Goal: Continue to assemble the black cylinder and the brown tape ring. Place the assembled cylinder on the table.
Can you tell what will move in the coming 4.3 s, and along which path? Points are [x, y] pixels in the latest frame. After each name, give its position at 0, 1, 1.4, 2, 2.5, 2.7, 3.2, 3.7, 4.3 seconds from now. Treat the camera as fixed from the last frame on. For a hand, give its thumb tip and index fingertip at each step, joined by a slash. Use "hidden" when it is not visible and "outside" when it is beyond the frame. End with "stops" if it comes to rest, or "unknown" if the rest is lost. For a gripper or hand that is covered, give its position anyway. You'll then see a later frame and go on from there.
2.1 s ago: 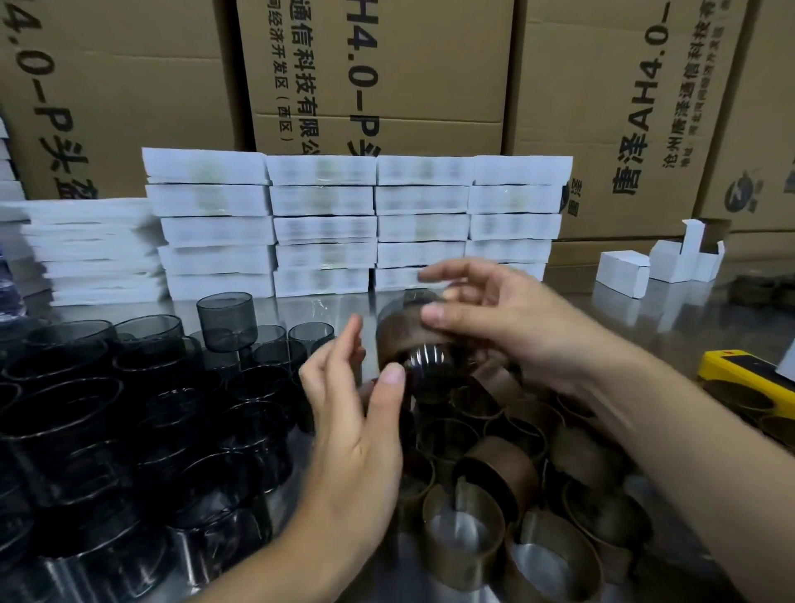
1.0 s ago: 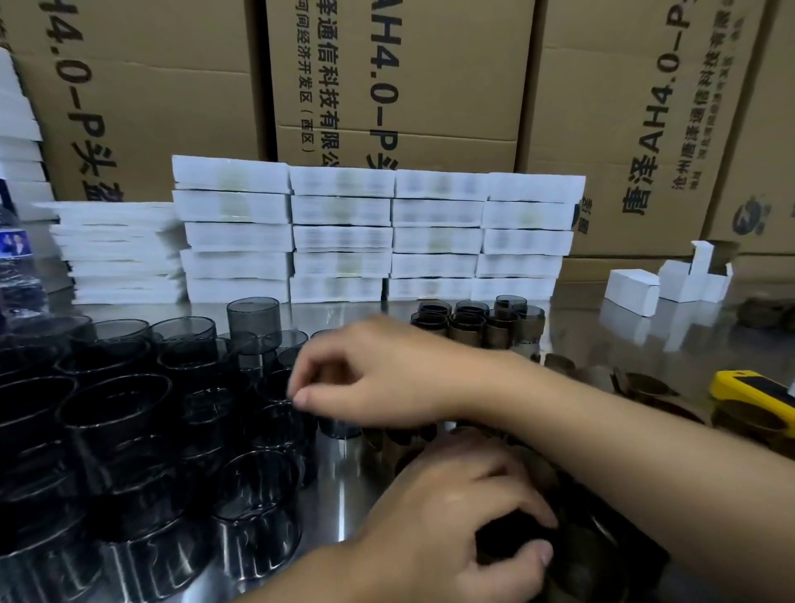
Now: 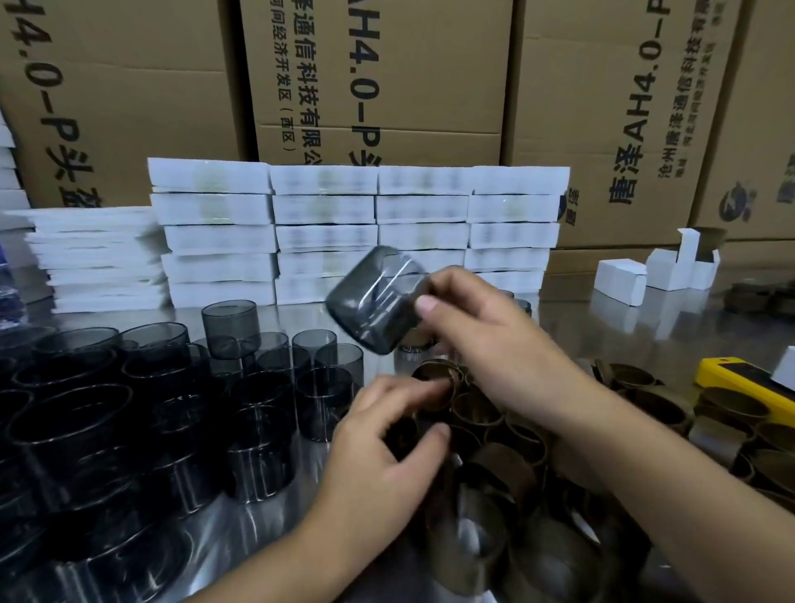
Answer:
smoky black glass cylinder: [378, 298] [373, 378] [382, 385] [393, 382] [415, 392] [409, 392] [403, 380] [402, 368] [409, 375]
brown tape ring: [499, 479] [516, 467] [504, 402] [477, 380] [462, 380] [454, 384] [442, 385] [410, 360] [419, 369]
left hand: [436, 406]/[443, 376] [391, 370]/[394, 364] [401, 383]/[405, 359] [402, 358]/[396, 338] [402, 364]/[425, 362] [440, 399]/[416, 350] [431, 403]/[409, 347] [386, 354]/[388, 339] [400, 390]/[420, 357]
right hand: [410, 298]/[408, 310] [479, 482]/[458, 422] [471, 363]/[462, 374] [464, 332]/[467, 353] [458, 345]/[445, 340] [448, 355]/[426, 340] [434, 360]/[428, 309] [442, 362]/[419, 337] [436, 365]/[410, 339]

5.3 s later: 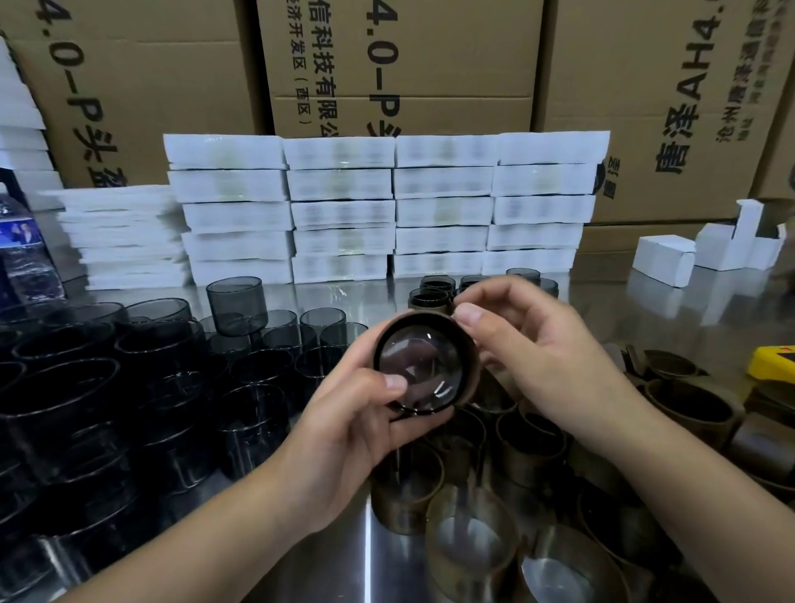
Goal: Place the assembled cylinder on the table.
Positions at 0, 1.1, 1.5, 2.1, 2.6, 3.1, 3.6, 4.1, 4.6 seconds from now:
smoky black glass cylinder: [422, 363] [414, 374] [413, 374] [412, 377] [439, 324] [434, 296] [436, 311] [422, 308] hidden
brown tape ring: [429, 361] [420, 372] [419, 373] [417, 375] [445, 295] [437, 294] [439, 314] [424, 313] hidden
left hand: [401, 390]/[435, 332] [363, 327]/[446, 346] [364, 327]/[440, 347] [360, 330]/[432, 350] [401, 326]/[394, 316] [492, 484]/[509, 481] [495, 490]/[509, 489] [488, 488]/[501, 484] [485, 482]/[496, 478]
right hand: [456, 316]/[451, 310] [444, 319]/[414, 351] [442, 324]/[418, 375] [446, 324]/[423, 385] [458, 298]/[446, 267] [457, 281]/[437, 268] [444, 306]/[431, 290] [439, 315]/[426, 295] [292, 374]/[310, 371]

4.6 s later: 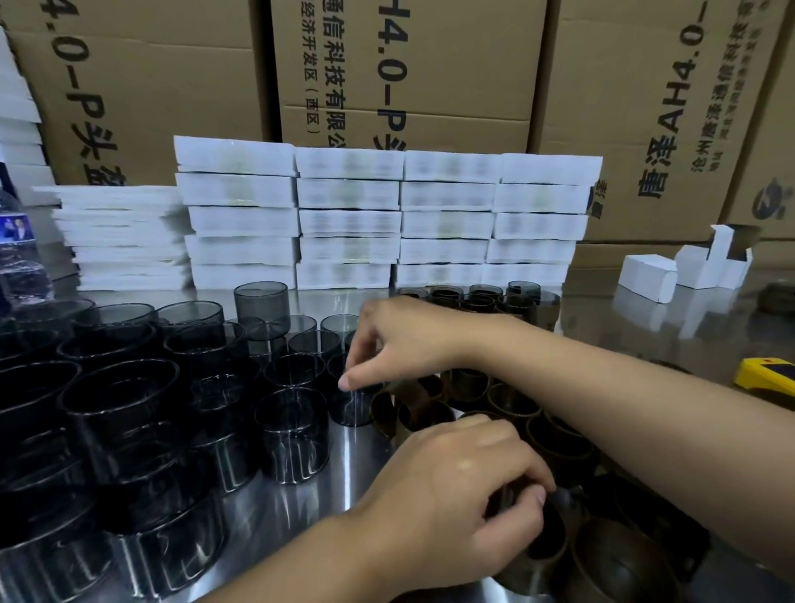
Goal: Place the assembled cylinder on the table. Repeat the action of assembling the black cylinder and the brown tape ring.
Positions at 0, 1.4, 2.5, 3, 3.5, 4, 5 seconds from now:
smoky black glass cylinder: [354, 389] [450, 358] [408, 344] [429, 351] [430, 358] [426, 355] [461, 367]
brown tape ring: hidden hidden [535, 378] [532, 333] [539, 310] [516, 304] [479, 362]
left hand: [544, 478]/[548, 476] [491, 403]/[461, 328] [438, 352]/[408, 332] [442, 356]/[449, 353] [456, 363]/[445, 342] [453, 353]/[414, 299] [444, 314]/[476, 329]
right hand: [334, 379]/[347, 376] [480, 345]/[465, 347] [528, 356]/[535, 372] [537, 310]/[536, 328] [531, 313]/[532, 299] [522, 334]/[516, 292] [505, 346]/[470, 329]

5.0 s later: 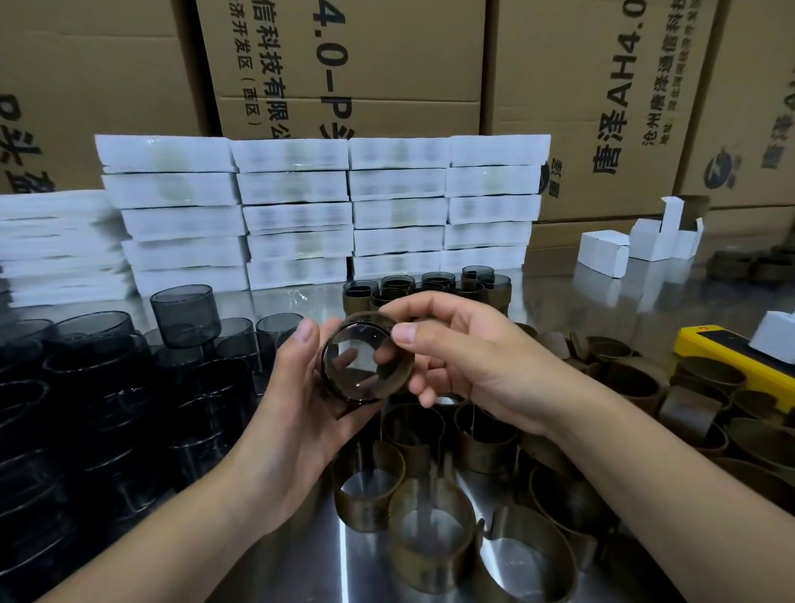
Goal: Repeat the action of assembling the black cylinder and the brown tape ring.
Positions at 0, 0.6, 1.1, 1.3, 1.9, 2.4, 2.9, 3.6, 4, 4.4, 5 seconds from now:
smoky black glass cylinder: [356, 363] [355, 359] [353, 363] [353, 364] [355, 373] [377, 377] [369, 373] [375, 377] [388, 376] stops
brown tape ring: [369, 357] [375, 367] [360, 351] [360, 352] [380, 358] [377, 358] [377, 369] [384, 374] stops
left hand: [319, 310]/[386, 320] [364, 362]/[377, 321] [353, 346]/[373, 330] [347, 362]/[366, 330] [358, 383]/[355, 323] [384, 400]/[391, 347] [357, 416]/[372, 336] [358, 430]/[369, 327] [377, 371]/[381, 324] [312, 319]/[394, 339] [325, 331]/[389, 344]
right hand: [396, 338]/[373, 322] [388, 353]/[377, 331] [365, 357]/[367, 325] [372, 355]/[363, 326] [391, 340]/[361, 321] [372, 364]/[381, 343] [371, 370]/[371, 339] [395, 355]/[363, 337] [387, 310]/[362, 334] [396, 309]/[373, 361] [388, 308]/[369, 339]

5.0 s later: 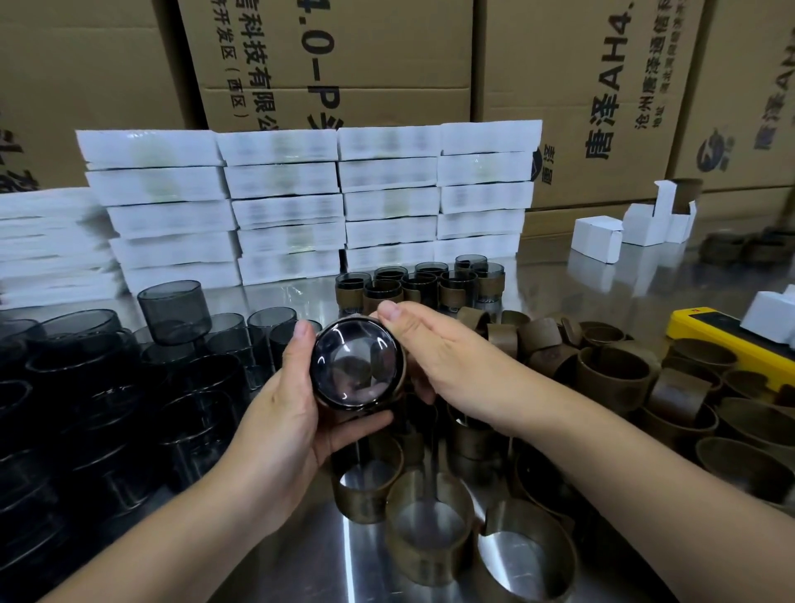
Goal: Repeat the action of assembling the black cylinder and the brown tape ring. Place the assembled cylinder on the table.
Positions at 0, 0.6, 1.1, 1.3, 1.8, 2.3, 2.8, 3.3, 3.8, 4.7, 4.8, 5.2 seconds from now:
smoky black glass cylinder: [356, 364] [349, 366] [407, 239] [431, 242] [407, 300] [410, 295] stops
brown tape ring: [361, 364] [358, 365] [412, 232] [435, 244] [411, 302] stops
smoky black glass cylinder: [289, 342] [289, 342] [289, 342] [289, 342] [289, 342] [289, 342] [285, 347] [333, 262] [340, 304] [332, 358] stops
brown tape ring: hidden hidden hidden hidden hidden hidden hidden hidden hidden [545, 358] [544, 361] [462, 289]
left hand: [311, 322]/[377, 334] [297, 319]/[357, 324] [371, 360]/[388, 344] [401, 399]/[426, 408] [428, 437]/[437, 451] [425, 431]/[428, 462] [408, 415]/[410, 441] [390, 398]/[398, 416] [343, 360]/[313, 283] [341, 351]/[352, 342] [344, 350]/[353, 345] [340, 355]/[347, 313]
right hand: [376, 297]/[358, 330] [375, 300]/[349, 327] [409, 225]/[418, 209] [426, 241]/[432, 229] [412, 287]/[409, 292] [382, 292]/[361, 299] [302, 355]/[299, 342] [366, 259]/[367, 271] [396, 288]/[359, 308] [511, 333]/[529, 322] [517, 355]/[522, 325] [456, 301]/[459, 278]

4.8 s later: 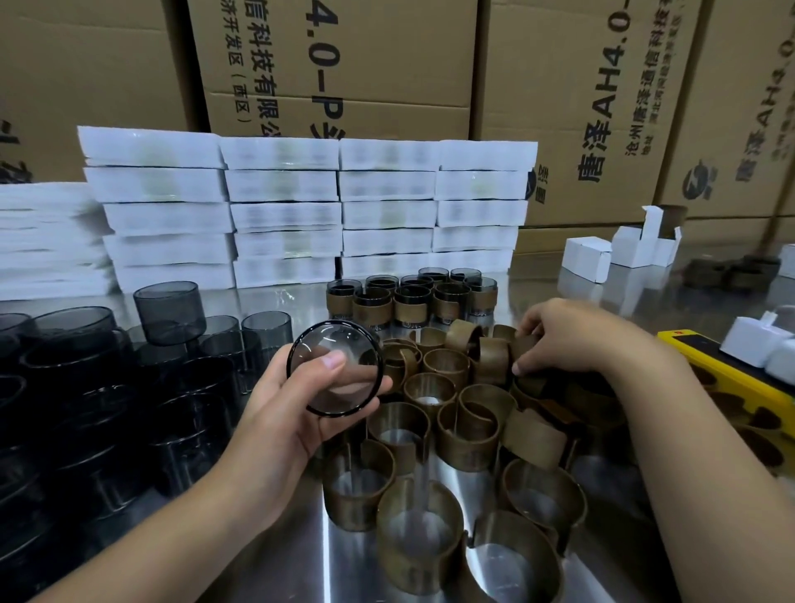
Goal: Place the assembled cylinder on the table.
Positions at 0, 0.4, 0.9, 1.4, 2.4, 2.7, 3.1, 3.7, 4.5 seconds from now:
smoky black glass cylinder: [335, 367] [334, 366] [325, 354] [329, 358] [332, 344] [337, 352] [336, 355] [339, 359] [358, 368]
brown tape ring: [534, 375] [459, 303] [392, 291] [367, 343] [333, 359] [353, 364] [363, 353] [356, 359] [366, 363]
left hand: [346, 357]/[350, 353] [339, 362]/[346, 321] [336, 331]/[334, 319] [348, 349]/[351, 323] [375, 393]/[327, 316] [384, 399]/[338, 319] [368, 385]/[355, 327] [358, 391]/[355, 333] [356, 384]/[368, 337]
right hand: [508, 369]/[514, 340] [453, 314]/[456, 292] [410, 279]/[380, 298] [380, 320]/[363, 333] [355, 346]/[356, 324] [371, 351]/[357, 311] [374, 339]/[368, 320] [377, 340]/[355, 333] [381, 333]/[365, 317]

